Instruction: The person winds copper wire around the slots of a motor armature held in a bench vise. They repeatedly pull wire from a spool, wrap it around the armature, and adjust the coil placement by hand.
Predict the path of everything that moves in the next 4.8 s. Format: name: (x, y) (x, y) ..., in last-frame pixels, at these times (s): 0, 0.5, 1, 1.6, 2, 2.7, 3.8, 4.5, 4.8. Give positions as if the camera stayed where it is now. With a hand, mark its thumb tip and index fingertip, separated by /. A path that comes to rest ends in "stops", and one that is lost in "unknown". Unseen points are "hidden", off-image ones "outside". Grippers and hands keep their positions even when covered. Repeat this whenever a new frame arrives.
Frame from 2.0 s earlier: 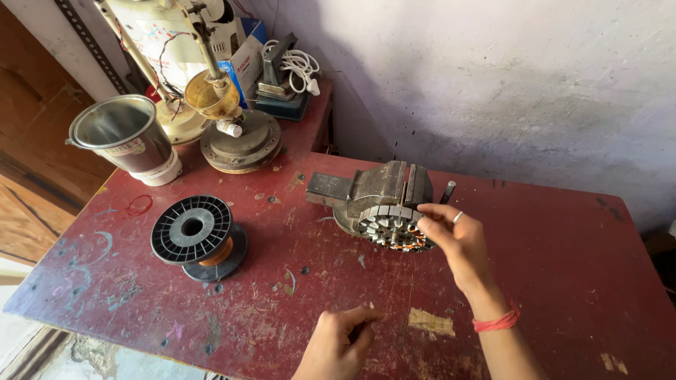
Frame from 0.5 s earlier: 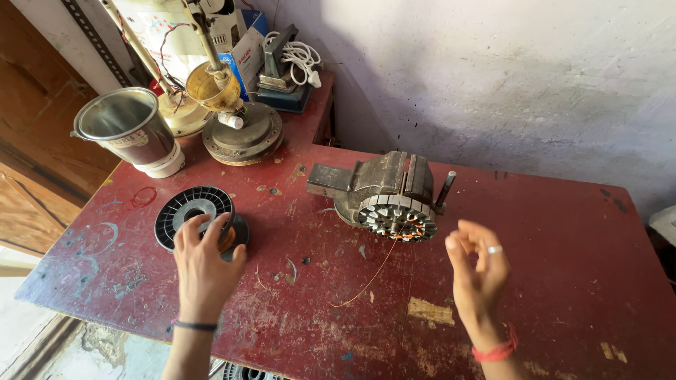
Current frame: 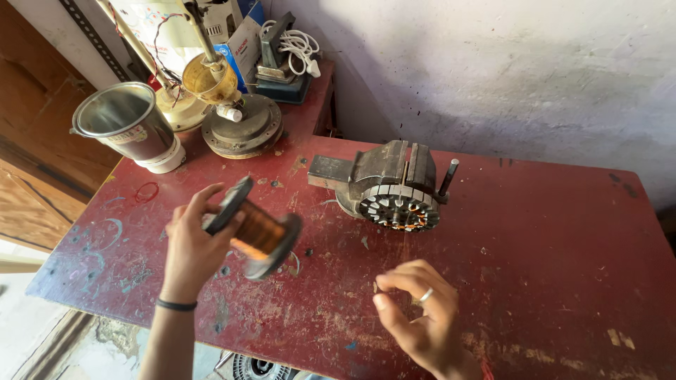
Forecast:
black spool of copper wire: (255, 230) (317, 222) (286, 214) (297, 234) (320, 318) (194, 271) (245, 262) stops
thin copper wire strand: (392, 266) (402, 246) (387, 256) (369, 267) (359, 274) (466, 237) (423, 236) (397, 245) (409, 228)
left hand: (238, 219)/(221, 187) (282, 214)/(272, 173) (237, 221)/(245, 196) (250, 245)/(258, 220) (272, 294)/(294, 248) (175, 267)/(154, 236) (331, 257)/(328, 226) (395, 251)/(411, 232) (402, 230)/(404, 222)
right hand: (380, 296)/(379, 288) (364, 272)/(352, 272) (361, 300)/(397, 244) (353, 286)/(395, 216) (383, 262)/(377, 282) (530, 279)/(571, 309) (435, 247)/(437, 234) (401, 261)/(399, 257) (422, 233)/(417, 235)

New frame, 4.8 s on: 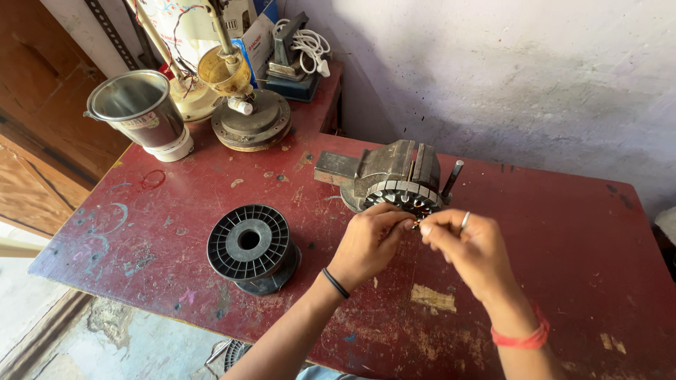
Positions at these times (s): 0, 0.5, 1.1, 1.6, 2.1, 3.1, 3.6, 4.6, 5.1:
thin copper wire strand: (416, 224) (415, 202) (417, 202) (417, 197) (411, 194) (408, 243) (397, 255) (379, 269) (377, 271)
left hand: (410, 224)/(412, 217) (407, 208)/(412, 213) (415, 223)/(408, 211) (412, 227)/(417, 198) (411, 231)/(406, 195) (400, 277)/(404, 263) (377, 294)/(390, 285) (335, 318)/(336, 328) (336, 339)/(342, 345)
right hand: (428, 229)/(423, 231) (428, 188)/(426, 185) (424, 181)/(423, 176) (426, 179)/(424, 177) (419, 179)/(417, 180) (438, 187)/(433, 173) (409, 207)/(422, 176) (442, 217)/(449, 212) (407, 235)/(404, 233)

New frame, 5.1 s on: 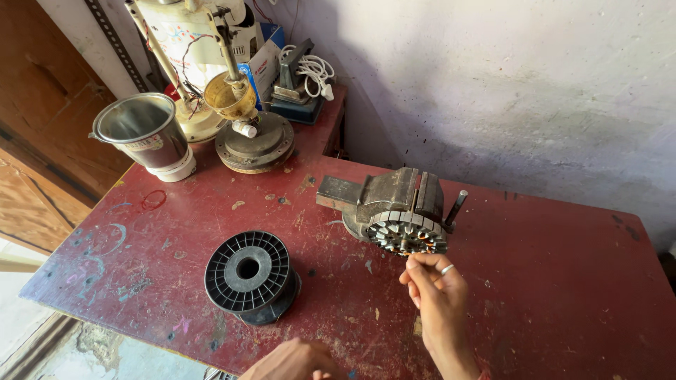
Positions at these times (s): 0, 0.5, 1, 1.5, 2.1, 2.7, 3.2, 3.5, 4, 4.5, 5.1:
thin copper wire strand: (380, 301) (391, 294) (404, 277) (399, 284) (394, 297) (392, 316) (390, 283) (407, 290) (423, 233) (421, 226) (414, 225)
left hand: (337, 374)/(343, 379) (394, 271)/(411, 271) (383, 308)/(400, 304) (378, 320)/(393, 317) (371, 340)/(389, 336) (352, 369)/(378, 357) (374, 273)/(391, 254) (415, 267)/(423, 254) (409, 242)/(411, 234) (407, 235)/(417, 248) (407, 240)/(420, 251)
right hand: (411, 263)/(408, 261) (362, 348)/(363, 346) (427, 235)/(440, 211) (418, 236)/(421, 221) (435, 255)/(435, 252) (413, 267)/(407, 266) (390, 313)/(386, 313) (398, 319)/(392, 317) (439, 227)/(438, 217) (433, 209)/(433, 201) (425, 207)/(421, 203)

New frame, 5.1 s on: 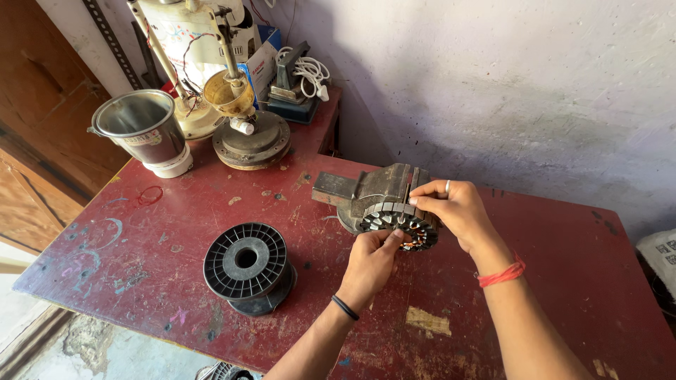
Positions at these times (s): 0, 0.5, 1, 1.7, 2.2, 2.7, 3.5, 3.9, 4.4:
thin copper wire strand: (406, 217) (405, 226) (403, 263) (407, 282) (403, 289) (398, 296) (375, 294) (375, 301) (377, 293)
left hand: (399, 232)/(411, 243) (402, 241)/(410, 255) (402, 281)/(406, 289) (403, 318)/(403, 326) (398, 328)/(406, 331) (392, 344)/(399, 342) (396, 240)/(390, 190) (414, 230)/(418, 196) (412, 227)/(416, 204)
right hand: (415, 201)/(412, 198) (413, 203)/(408, 201) (416, 205)/(410, 207) (441, 233)/(440, 232) (413, 244)/(408, 244) (410, 245)/(406, 242) (360, 345)/(360, 353) (361, 362)/(359, 362) (361, 355)/(366, 360)

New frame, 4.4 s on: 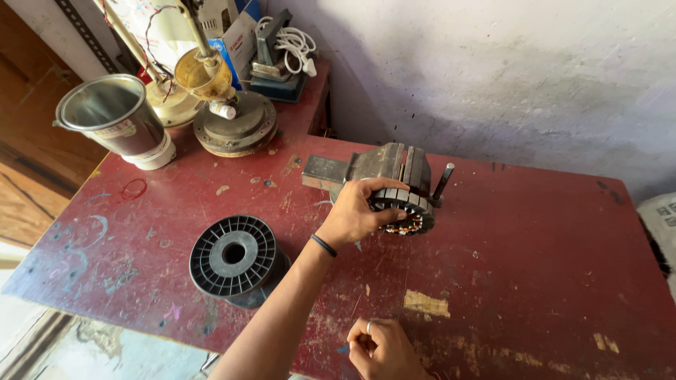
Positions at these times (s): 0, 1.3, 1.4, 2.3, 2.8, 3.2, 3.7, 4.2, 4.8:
thin copper wire strand: (370, 283) (362, 294) (361, 292) (380, 281) (390, 262) (403, 302) (402, 308) (402, 250) (405, 210)
left hand: (402, 216)/(406, 191) (395, 214)/(400, 193) (391, 210)/(394, 191) (392, 249)/(392, 243) (371, 286)/(388, 282) (376, 346)/(402, 345) outside (398, 243)/(409, 226) (398, 215)/(398, 219)
right hand: (355, 345)/(359, 350) (354, 327)/(356, 339) (353, 322)/(354, 332) (367, 321)/(367, 328) (367, 317)/(371, 332) (436, 255)/(410, 254) (407, 250)/(403, 240) (401, 273)/(399, 263) (417, 198)/(416, 195)

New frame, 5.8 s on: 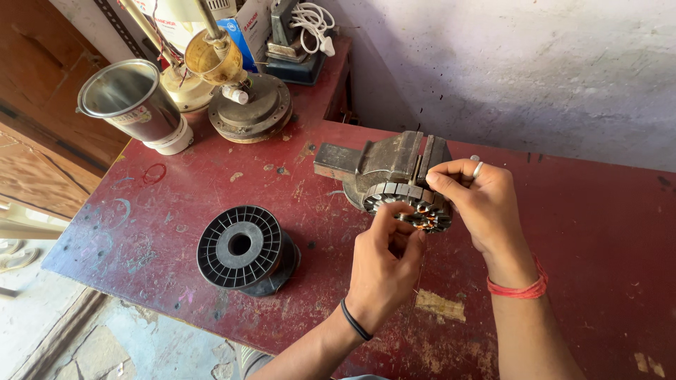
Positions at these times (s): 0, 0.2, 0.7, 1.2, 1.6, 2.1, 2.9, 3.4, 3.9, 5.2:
thin copper wire strand: (425, 222) (420, 228) (417, 222) (415, 239) (418, 261) (418, 275) (410, 279) (396, 257) (378, 291) (400, 248)
left hand: (422, 231)/(412, 210) (412, 233)/(415, 203) (412, 242)/(409, 205) (413, 249)/(411, 220) (402, 266)/(402, 238) (395, 287)/(397, 267) (390, 316)/(407, 311) (407, 216)/(412, 167) (412, 213)/(419, 181) (408, 233)/(410, 216)
right hand: (432, 178)/(431, 173) (433, 179)/(431, 175) (430, 178)/(425, 176) (419, 182)/(417, 179) (426, 184)/(422, 183) (455, 193)/(454, 191) (417, 236)/(413, 231) (390, 290)/(385, 287) (347, 362)/(354, 360) (395, 278)/(390, 271)

